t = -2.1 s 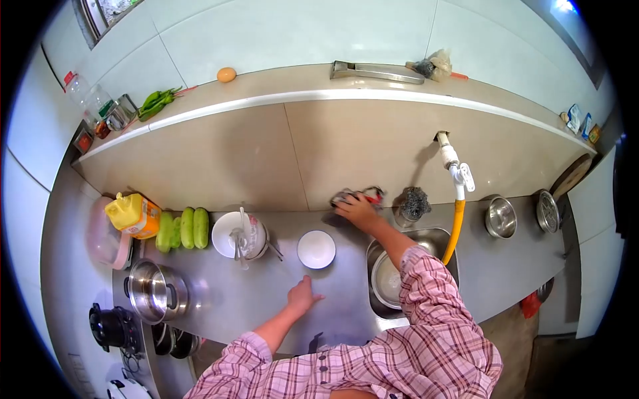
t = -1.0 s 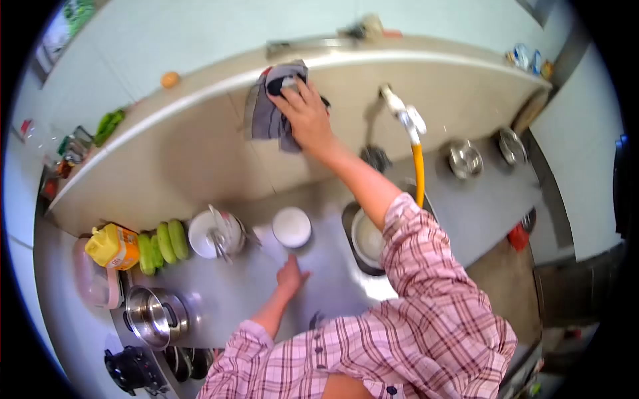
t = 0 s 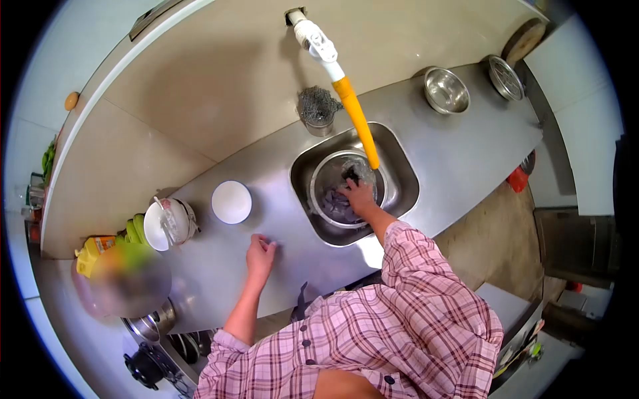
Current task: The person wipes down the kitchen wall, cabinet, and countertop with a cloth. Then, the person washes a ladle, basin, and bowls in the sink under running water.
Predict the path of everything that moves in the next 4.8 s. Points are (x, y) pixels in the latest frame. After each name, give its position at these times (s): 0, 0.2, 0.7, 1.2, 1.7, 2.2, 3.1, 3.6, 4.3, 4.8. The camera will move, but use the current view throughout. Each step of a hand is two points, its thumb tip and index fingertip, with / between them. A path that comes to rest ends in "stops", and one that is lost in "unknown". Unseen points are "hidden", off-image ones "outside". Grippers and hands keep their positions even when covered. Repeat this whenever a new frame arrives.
gray-purple cloth: (340, 199) (348, 183) (313, 162) (324, 219) (361, 137) (383, 179) (372, 196) (366, 206) (374, 189) (339, 203)
large steel basin: (343, 189) (343, 189) (343, 189) (343, 189) (342, 194) (344, 194) (317, 199) (314, 202) (309, 203) (300, 203)
left hand: (274, 244)/(264, 239) (316, 241)/(308, 237) (342, 255)/(335, 250) (334, 256)/(330, 252) (333, 221)/(320, 219) (333, 215)/(332, 216) (303, 233)/(303, 232) (297, 239)/(296, 236) (293, 239)/(291, 235) (286, 242)/(283, 240)
right hand: (346, 197)/(345, 189) (346, 181)/(347, 179) (312, 149)/(312, 148) (335, 235)/(321, 230) (361, 149)/(361, 146) (387, 194)/(386, 192) (323, 195)/(320, 189) (367, 216)/(364, 214) (381, 208)/(377, 202) (319, 227)/(312, 224)

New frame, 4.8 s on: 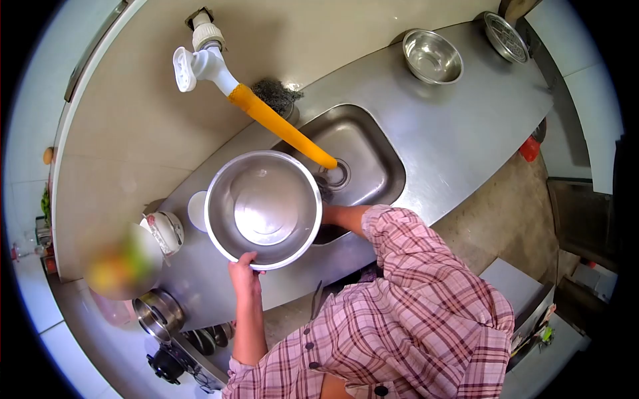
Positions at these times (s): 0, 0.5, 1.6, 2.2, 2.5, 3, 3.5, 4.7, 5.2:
gray-purple cloth: (324, 193) (352, 129) (313, 176) (313, 204) (323, 184) (313, 184) (320, 189) (360, 164) (381, 178)
large steel basin: (264, 209) (278, 209) (320, 188) (319, 185) (340, 195) (339, 177) (340, 158) (325, 180) (326, 178)
left hand: (252, 251)/(251, 248) (264, 251)/(262, 247) (308, 218)/(307, 215) (304, 214)/(301, 209) (326, 221)/(327, 224) (312, 208)/(315, 207) (323, 196)/(331, 191) (313, 212)/(317, 212) (315, 205)/(306, 200)
right hand: (305, 221)/(298, 217) (343, 138)/(341, 124) (326, 195)/(331, 176) (331, 215)/(332, 202) (337, 168)/(337, 160) (319, 203)/(323, 190) (343, 196)/(347, 182) (357, 150)/(358, 156) (371, 141)/(371, 136)

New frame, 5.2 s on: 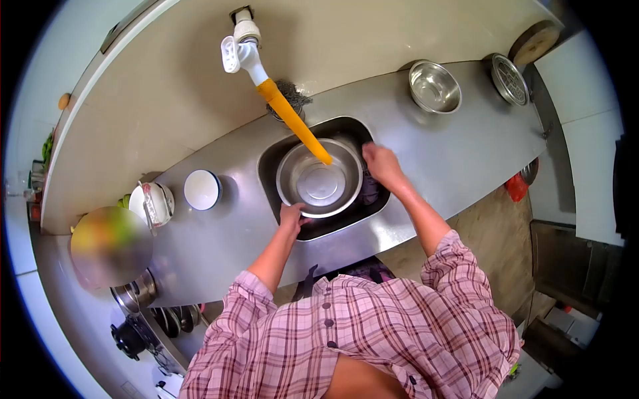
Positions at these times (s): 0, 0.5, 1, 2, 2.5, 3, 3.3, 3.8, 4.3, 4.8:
large steel basin: (319, 178) (340, 192) (337, 186) (350, 191) (318, 178) stops
small white bowl with blue rim: (203, 190) (203, 190) (203, 190) (203, 190) (203, 190) (201, 189) (233, 182) (333, 190) (332, 194) (312, 206)
white faucet handle: (230, 54) (233, 60) (238, 52) (248, 56) (252, 50) (253, 49) (253, 48) (262, 52) (259, 59) (268, 46)
left hand: (303, 203)/(296, 198) (318, 211)/(315, 205) (312, 210)/(311, 210) (324, 214)/(321, 215) (315, 202)/(312, 203) (195, 191)/(210, 196) (238, 194)/(227, 185) (330, 201)/(320, 189) (328, 200)/(312, 193) (190, 226)/(199, 224)
right hand: (365, 152)/(366, 148) (204, 72)/(212, 44) (216, 54)/(204, 64) (216, 62)/(208, 64) (214, 59)/(205, 63) (213, 60)/(205, 63) (214, 60)/(206, 64) (226, 62)/(217, 67) (234, 65)/(220, 69) (234, 55)/(223, 55)

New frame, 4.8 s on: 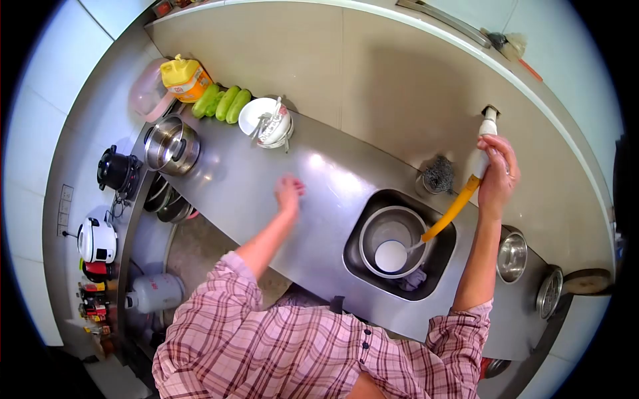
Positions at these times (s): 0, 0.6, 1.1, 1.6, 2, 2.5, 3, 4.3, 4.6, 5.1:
stack of white floral bowls: (266, 123) (267, 122) (314, 147) (330, 159) stops
bunch of steel ladles and spoons: (266, 121) (270, 120) (315, 149) (325, 156) (329, 156) (328, 176) (332, 171) (407, 243) (400, 248) (402, 246)
white faucet handle: (496, 158) (490, 151) (493, 148) (497, 141) stops
left hand: (288, 173)/(294, 178) (260, 133)/(264, 130) (299, 157)/(299, 143) (318, 160)/(318, 147) (318, 152)/(316, 151) (320, 168)/(309, 166) (312, 168)/(311, 165) (400, 244)/(402, 249) (400, 234)/(401, 239) (398, 231)/(401, 232)
right hand: (492, 150)/(487, 141) (490, 143)/(485, 132) (493, 142)/(488, 130) (342, 154)/(341, 150) (349, 156)/(353, 156) (345, 187)/(335, 192) (332, 193)/(330, 198) (399, 257)/(392, 272) (401, 250)/(401, 253) (399, 249)/(396, 254)

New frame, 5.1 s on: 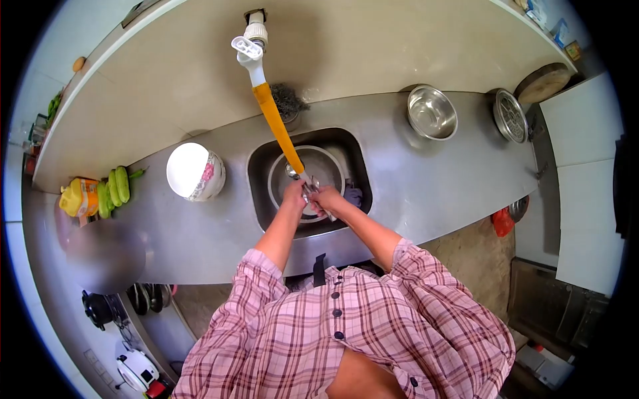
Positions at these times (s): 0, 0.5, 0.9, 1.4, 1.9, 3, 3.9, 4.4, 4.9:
left hand: (302, 177)/(307, 176) (299, 173)/(289, 162) (298, 165)/(293, 161) (295, 156)/(297, 158) (307, 162)/(308, 163) (302, 175)/(303, 172) (300, 167)/(296, 169) (301, 170)/(302, 167) (300, 167)/(303, 167)
right hand: (307, 194)/(309, 201) (307, 186)/(307, 193) (296, 174)/(293, 181) (300, 180)/(305, 190) (304, 181)/(309, 191) (310, 195)/(316, 200) (320, 201)/(322, 198) (304, 188)/(309, 194) (306, 191)/(306, 186)

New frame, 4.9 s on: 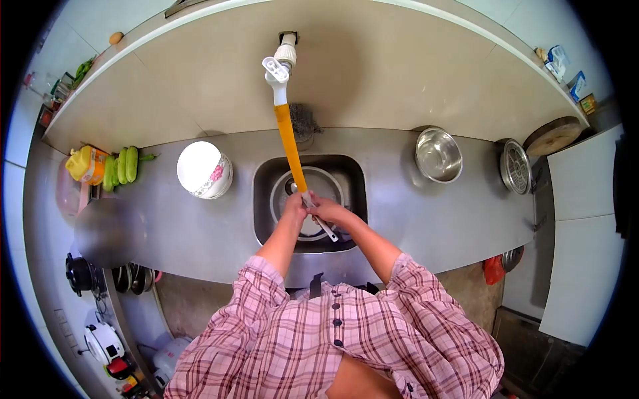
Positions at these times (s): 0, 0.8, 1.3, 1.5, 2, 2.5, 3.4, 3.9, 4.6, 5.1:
bunch of steel ladles and spoons: (313, 210) (307, 206) (296, 221) (293, 220) (288, 220) (385, 316) (483, 391) (507, 378) (524, 375) hidden
white faucet handle: (276, 70) (276, 70) (264, 63) (262, 62) (279, 63) hidden hidden hidden hidden hidden
left hand: (303, 187)/(306, 187) (305, 194)/(304, 195) (304, 210)/(306, 215) (302, 210)/(301, 215) (283, 223)/(281, 220) (352, 286)/(345, 285) (481, 394)/(487, 389) (507, 383)/(509, 380) (522, 375)/(526, 367) (514, 351)/(513, 349)
right hand: (305, 210)/(306, 206) (329, 162)/(336, 153) (243, 63)/(249, 65) (247, 50)/(254, 58) (372, 250)/(373, 248) (437, 349)/(436, 347) (492, 391)/(492, 386) (510, 376)/(510, 373) (527, 376)/(526, 374) unknown

